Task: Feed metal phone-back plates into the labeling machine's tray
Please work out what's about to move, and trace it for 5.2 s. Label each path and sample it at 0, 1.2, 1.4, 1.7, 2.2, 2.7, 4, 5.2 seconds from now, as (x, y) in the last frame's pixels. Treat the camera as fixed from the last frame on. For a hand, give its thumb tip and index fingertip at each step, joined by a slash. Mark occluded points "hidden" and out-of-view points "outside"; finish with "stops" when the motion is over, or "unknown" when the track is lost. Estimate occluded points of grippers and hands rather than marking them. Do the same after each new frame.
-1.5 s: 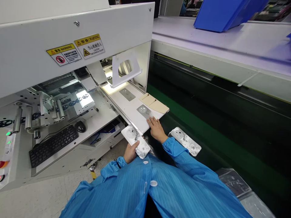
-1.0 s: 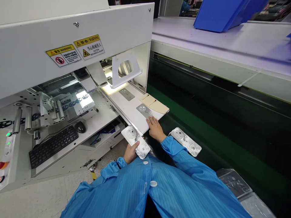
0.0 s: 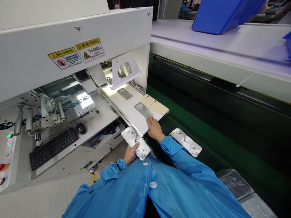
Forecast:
metal phone-back plate: (143, 110) (137, 107) stops
metal phone-back plate: hidden (141, 138) (142, 138) (142, 139) (142, 140) (143, 140) (143, 140) (154, 129)
right hand: (150, 129)/(147, 119) (149, 145)/(149, 139) (147, 149)/(147, 139) (143, 154)/(144, 139) (144, 154)/(144, 140) (146, 154)/(145, 140) (145, 153)/(145, 140) (156, 140)/(157, 130)

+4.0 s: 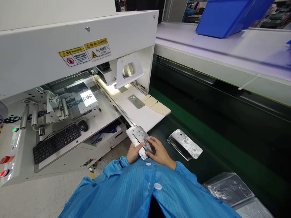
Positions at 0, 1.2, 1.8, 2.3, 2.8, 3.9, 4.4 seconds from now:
metal phone-back plate: (144, 139) (155, 128) (157, 125) (152, 118) (148, 115) (146, 111) (145, 109)
right hand: (146, 152)/(146, 139) (157, 139)/(158, 130) (160, 136)/(161, 127) (155, 128)/(156, 120) (151, 124)/(152, 116) (145, 127)/(147, 120) (144, 126)/(147, 119)

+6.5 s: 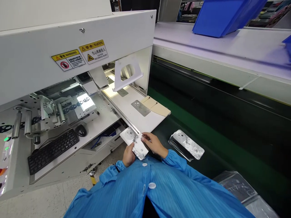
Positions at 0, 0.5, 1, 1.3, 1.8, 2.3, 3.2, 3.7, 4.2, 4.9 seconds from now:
small stack of metal phone-back plates: (134, 143) (138, 144) (139, 145) stops
left hand: (134, 141)/(136, 137) (144, 142)/(143, 135) unknown
right hand: (142, 138)/(141, 134) (147, 153)/(148, 138) (148, 156)/(149, 138) (151, 156)/(150, 140) stops

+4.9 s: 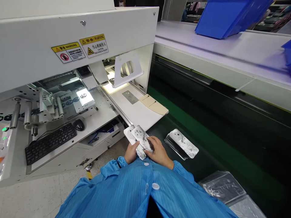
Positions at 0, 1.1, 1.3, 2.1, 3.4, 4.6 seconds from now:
metal phone-back plate: (142, 138) (145, 113) (144, 112) (143, 110) (142, 106) (142, 106)
small stack of metal phone-back plates: (135, 142) (132, 142) (132, 141) (131, 141) (131, 141) (151, 138)
left hand: (139, 140)/(138, 134) (135, 141)/(138, 137) (135, 140)/(137, 136) (135, 139)/(137, 134) (134, 140)/(136, 135) (150, 145)/(151, 138)
right hand: (146, 150)/(146, 138) (147, 121)/(149, 113) (146, 120)/(148, 113) (137, 122)/(141, 115) (138, 124)/(139, 117) (155, 152)/(155, 138)

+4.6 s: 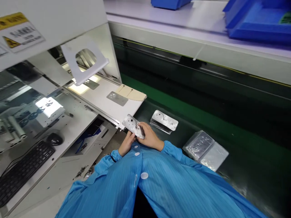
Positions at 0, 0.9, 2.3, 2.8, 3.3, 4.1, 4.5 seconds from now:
small stack of metal phone-back plates: (134, 127) (164, 118) (137, 130) (131, 131) (127, 134) (122, 135) (120, 135)
right hand: (140, 137)/(138, 125) (168, 126)/(167, 118) (142, 151)/(144, 135) (136, 147)/(138, 131) (134, 136)/(135, 129) (129, 138)/(130, 124) (130, 135)/(130, 123)

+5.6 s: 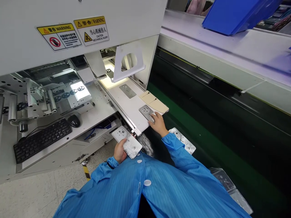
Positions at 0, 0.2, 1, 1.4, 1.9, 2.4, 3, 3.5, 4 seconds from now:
metal phone-back plate: (148, 113) (148, 112) (145, 109) (145, 109) (145, 108) (147, 110) (147, 110) (143, 106) hidden
small stack of metal phone-back plates: (127, 142) (127, 141) (129, 141) (129, 141) (129, 140) (133, 139) (136, 143) (133, 142) (134, 141)
left hand: (127, 138)/(129, 133) (128, 137)/(130, 132) (129, 136)/(130, 131) (129, 137)/(130, 131) (129, 137)/(130, 131) (132, 137)/(131, 131) (136, 140)/(134, 134) (132, 139)/(131, 134) (132, 138)/(131, 132)
right hand: (149, 121)/(150, 114) (149, 120)/(150, 113) (141, 123)/(143, 115) unknown

